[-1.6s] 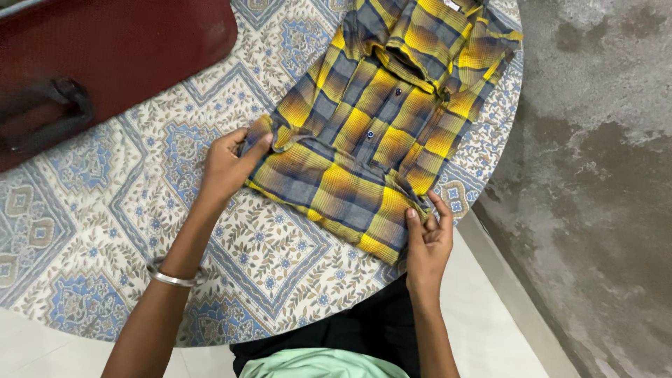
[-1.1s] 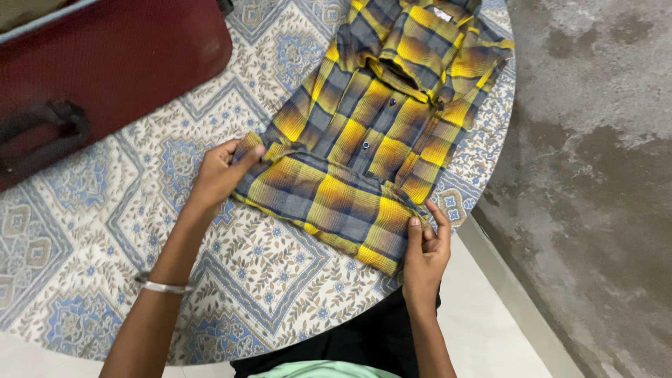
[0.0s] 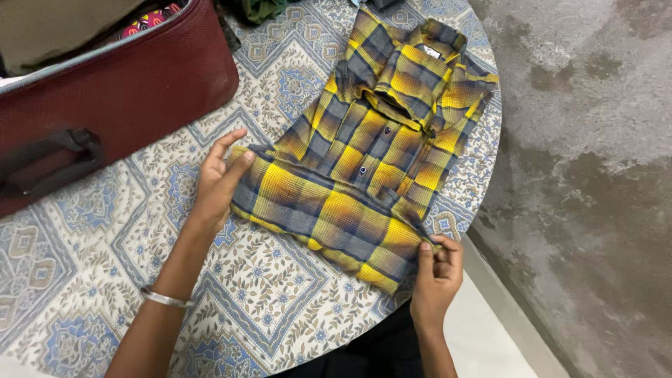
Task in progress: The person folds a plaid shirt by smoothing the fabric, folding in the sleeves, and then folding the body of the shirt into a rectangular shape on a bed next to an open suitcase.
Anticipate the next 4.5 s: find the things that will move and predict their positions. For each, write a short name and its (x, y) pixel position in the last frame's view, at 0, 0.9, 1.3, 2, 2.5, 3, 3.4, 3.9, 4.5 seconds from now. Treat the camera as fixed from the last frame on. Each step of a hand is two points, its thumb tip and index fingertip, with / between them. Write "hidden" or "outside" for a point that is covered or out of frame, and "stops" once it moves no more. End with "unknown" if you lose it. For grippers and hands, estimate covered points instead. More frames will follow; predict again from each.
yellow and grey plaid shirt: (370, 151) (367, 157) (369, 154) (366, 155) (366, 154) (374, 143) (381, 134) stops
left hand: (254, 158)/(245, 136) (265, 169)/(244, 143) (264, 187)/(265, 166) (239, 227)/(254, 181) (247, 188)/(253, 184) (255, 149)/(265, 149) (287, 131)/(287, 130) (290, 135)/(285, 142) (294, 143)/(286, 161)
right hand: (425, 243)/(431, 236) (378, 262)/(424, 225) (337, 299)/(370, 237) (376, 287)/(384, 257) (383, 275)/(384, 262) (397, 257)/(401, 250) (419, 235)/(416, 229) (387, 241)/(398, 234) (388, 242)/(393, 240)

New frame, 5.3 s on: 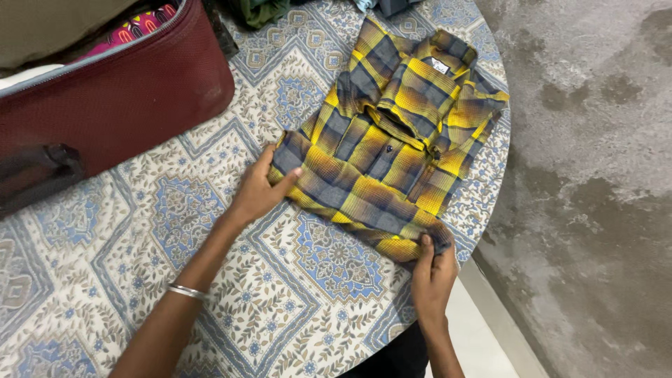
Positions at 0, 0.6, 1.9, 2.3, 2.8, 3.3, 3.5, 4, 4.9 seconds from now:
yellow and grey plaid shirt: (386, 145) (399, 128) (400, 121) (396, 121) (392, 122) (390, 124) (391, 125) (392, 127) (400, 121)
left hand: (297, 168)/(290, 163) (324, 99)/(308, 97) (343, 90)/(323, 88) (328, 78)/(318, 74) (374, 149)/(363, 108) (352, 124)/(324, 91) (339, 114)/(320, 92) (327, 109)/(323, 96) (332, 104)/(326, 95)
right hand: (427, 239)/(426, 229) (446, 174)/(449, 186) (409, 174)/(429, 148) (395, 184)/(431, 156) (391, 168)/(420, 139) (392, 171)/(425, 145) (392, 171)/(425, 146) (393, 172)/(429, 147) (396, 163)/(431, 137)

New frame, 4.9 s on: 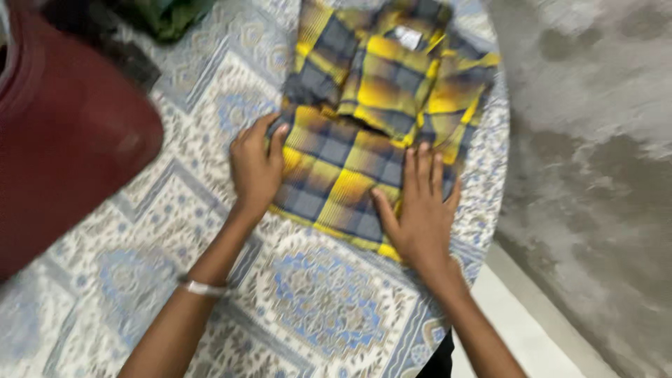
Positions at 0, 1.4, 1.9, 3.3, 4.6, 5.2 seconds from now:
yellow and grey plaid shirt: (373, 134) (361, 146) (363, 149) (349, 212) (341, 216) (352, 203)
left hand: (283, 129)/(275, 117) (287, 60)/(272, 50) (338, 26)/(303, 38) (242, 128)/(246, 122) (219, 172)/(222, 167) (236, 125)/(241, 129)
right hand: (376, 192)/(415, 152) (452, 110)/(495, 83) (450, 57)/(460, 63) (477, 234)/(509, 230) (478, 286)/(443, 235) (464, 182)/(469, 187)

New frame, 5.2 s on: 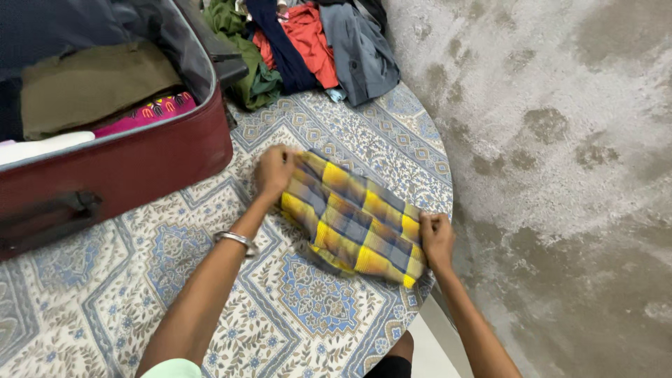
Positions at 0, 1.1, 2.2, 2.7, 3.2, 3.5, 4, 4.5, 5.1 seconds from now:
yellow and grey plaid shirt: (351, 218) (346, 225) (351, 221) (352, 219) (349, 220) (353, 219) (353, 213) (347, 215) (334, 211)
left hand: (292, 154)/(293, 158) (302, 174)/(293, 156) (326, 185)/(313, 159) (298, 178)/(281, 189) (289, 168)/(290, 176) (288, 178)/(286, 190) (277, 173)/(271, 186) (276, 182)/(274, 186) (269, 192)/(267, 159)
right hand: (424, 215)/(428, 222) (405, 217)/(424, 197) (391, 246)/(415, 216) (407, 231)/(425, 217) (418, 221)/(434, 205) (360, 151)/(359, 148) (328, 150)/(333, 155) (319, 149)/(324, 145) (335, 139)/(343, 130)

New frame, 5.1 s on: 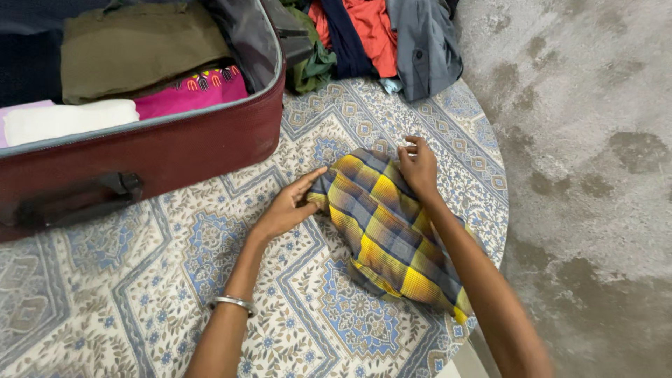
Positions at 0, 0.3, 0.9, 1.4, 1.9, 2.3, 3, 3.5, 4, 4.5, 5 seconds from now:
left hand: (324, 202)/(327, 166) (323, 211)/(324, 165) (319, 199)/(331, 180) (309, 196)/(320, 190) (301, 203)/(317, 175) (301, 201)/(311, 174) (330, 198)/(325, 195) (325, 186)/(313, 173) (375, 221)/(362, 194) (452, 309)/(479, 281) (447, 262)/(478, 243)
right hand: (398, 147)/(407, 137) (329, 237)/(341, 196) (354, 219)/(354, 193) (351, 252)/(345, 237) (365, 255)/(357, 237) (385, 242)/(384, 221) (379, 153)/(386, 152) (379, 163)/(382, 152) (439, 261)/(448, 231) (492, 293)/(503, 249) (487, 258)/(511, 224)

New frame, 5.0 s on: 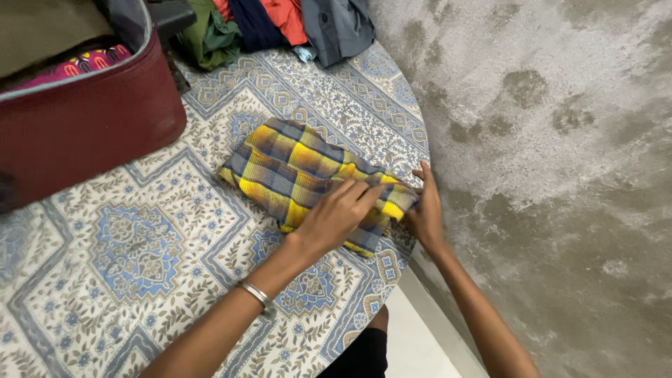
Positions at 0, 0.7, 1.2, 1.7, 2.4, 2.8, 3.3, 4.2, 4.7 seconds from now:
yellow and grey plaid shirt: (317, 187) (320, 191) (321, 194) (328, 201) (325, 194) (315, 192) (326, 202) stops
left hand: (358, 205)/(381, 182) (365, 257)/(380, 218) (336, 159)/(331, 128) (304, 125)/(282, 142) (325, 185)/(321, 162) (288, 157)/(282, 131) (291, 159)/(285, 131) (316, 170)/(310, 146) (319, 180)/(317, 158)
right hand: (405, 199)/(422, 164) (415, 198)/(407, 176) (366, 166)/(374, 148) (380, 180)/(392, 204) (327, 166)/(337, 146) (347, 187)/(366, 167) (373, 192)/(392, 176) (367, 194)/(386, 178) (362, 211)/(387, 199)

